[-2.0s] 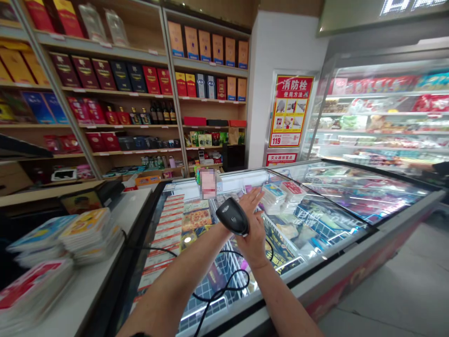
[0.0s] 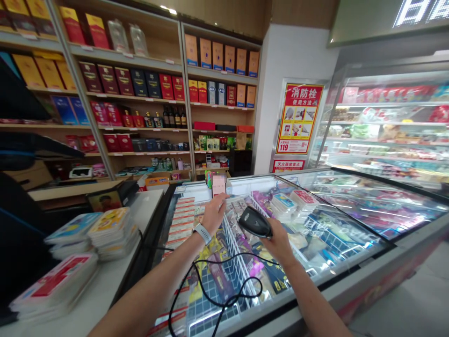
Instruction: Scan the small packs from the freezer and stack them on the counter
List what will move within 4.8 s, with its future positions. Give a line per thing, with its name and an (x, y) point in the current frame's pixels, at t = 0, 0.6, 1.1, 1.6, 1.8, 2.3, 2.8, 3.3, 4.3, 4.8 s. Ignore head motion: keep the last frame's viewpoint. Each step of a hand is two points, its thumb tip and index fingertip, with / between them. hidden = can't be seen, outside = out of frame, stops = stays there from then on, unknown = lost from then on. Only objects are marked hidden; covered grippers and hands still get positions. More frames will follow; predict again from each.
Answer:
small blue-label pack: (228, 197) (209, 209) (213, 219) (219, 221) (219, 224) (220, 222) (217, 213) (213, 206) stops
left hand: (225, 203)/(230, 197) (209, 209)/(208, 204) (208, 215)/(209, 205) (211, 225)/(215, 213) (211, 227)/(216, 215) (213, 230)/(218, 212) (212, 221)/(212, 206) (209, 217)/(205, 201) stops

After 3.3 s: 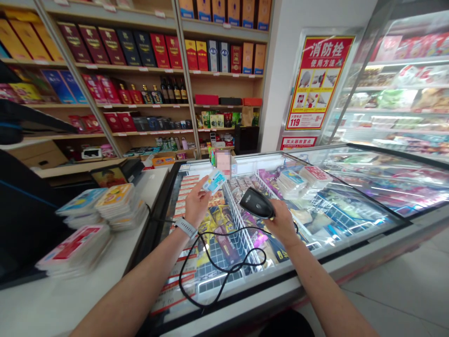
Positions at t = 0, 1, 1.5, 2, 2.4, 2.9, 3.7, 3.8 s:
small blue-label pack: (215, 182) (215, 181) (215, 181) (214, 181) (215, 181) (212, 179) (137, 222) (138, 222)
left hand: (212, 193)/(207, 178) (211, 192)/(206, 178) (211, 192)/(206, 178) (211, 192)/(206, 178) (211, 192)/(206, 178) (210, 190)/(204, 174) (122, 244)/(131, 221) (119, 251)/(130, 228)

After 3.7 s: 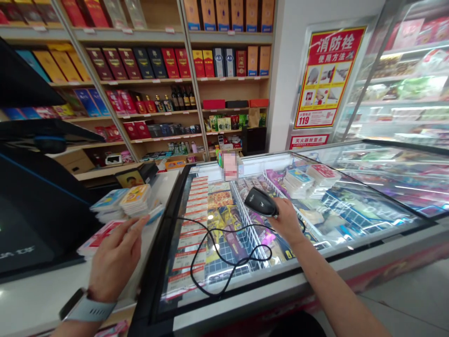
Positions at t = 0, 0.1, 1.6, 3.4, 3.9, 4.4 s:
small blue-label pack: (154, 215) (155, 216) hidden (140, 237) stops

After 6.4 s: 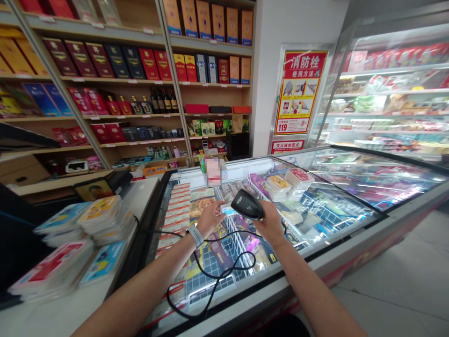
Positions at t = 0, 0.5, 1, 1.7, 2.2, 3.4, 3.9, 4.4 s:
small blue-label pack: (227, 210) (224, 209) (224, 205) (222, 205) (207, 195) (212, 208) (205, 193) hidden
left hand: (225, 215)/(226, 205) (223, 213)/(224, 208) (220, 210)/(223, 198) (223, 210)/(219, 200) (212, 199)/(210, 194) (206, 214)/(209, 208) (203, 200)/(203, 201) unknown

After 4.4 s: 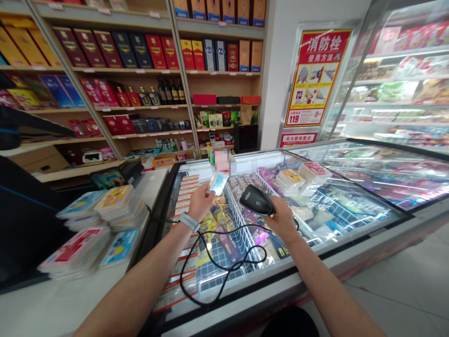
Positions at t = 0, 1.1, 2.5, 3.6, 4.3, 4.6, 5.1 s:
small blue-label pack: hidden (213, 180) (213, 180) (164, 207) (119, 239) stops
right hand: (262, 209)/(262, 203) (255, 209)/(253, 200) (255, 210)/(255, 205) (262, 210)/(262, 202) stops

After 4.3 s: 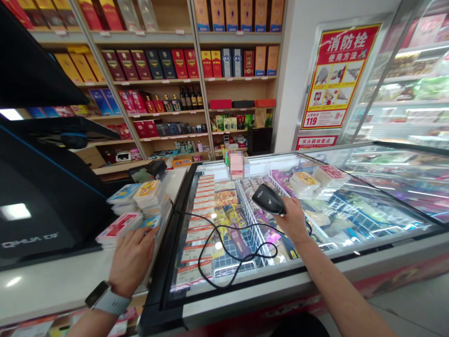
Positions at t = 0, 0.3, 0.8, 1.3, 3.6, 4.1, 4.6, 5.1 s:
black handheld barcode scanner: (269, 200) (269, 200) (270, 199) (270, 199) (281, 194) stops
small yellow-label pack: (306, 180) (306, 180) (306, 180) (306, 180) (306, 180) (302, 184) (261, 185) (245, 205)
left hand: (153, 239)/(159, 229) (158, 237)/(161, 229) (161, 237)/(162, 228) (203, 224)/(206, 212) (309, 191)/(305, 181) (298, 189)/(303, 181) (259, 193)/(265, 187) (237, 207)/(241, 206)
right hand: (272, 209)/(274, 202) (272, 209)/(274, 201) (274, 208)/(274, 201) (274, 208)/(275, 201) (285, 202)/(286, 197) stops

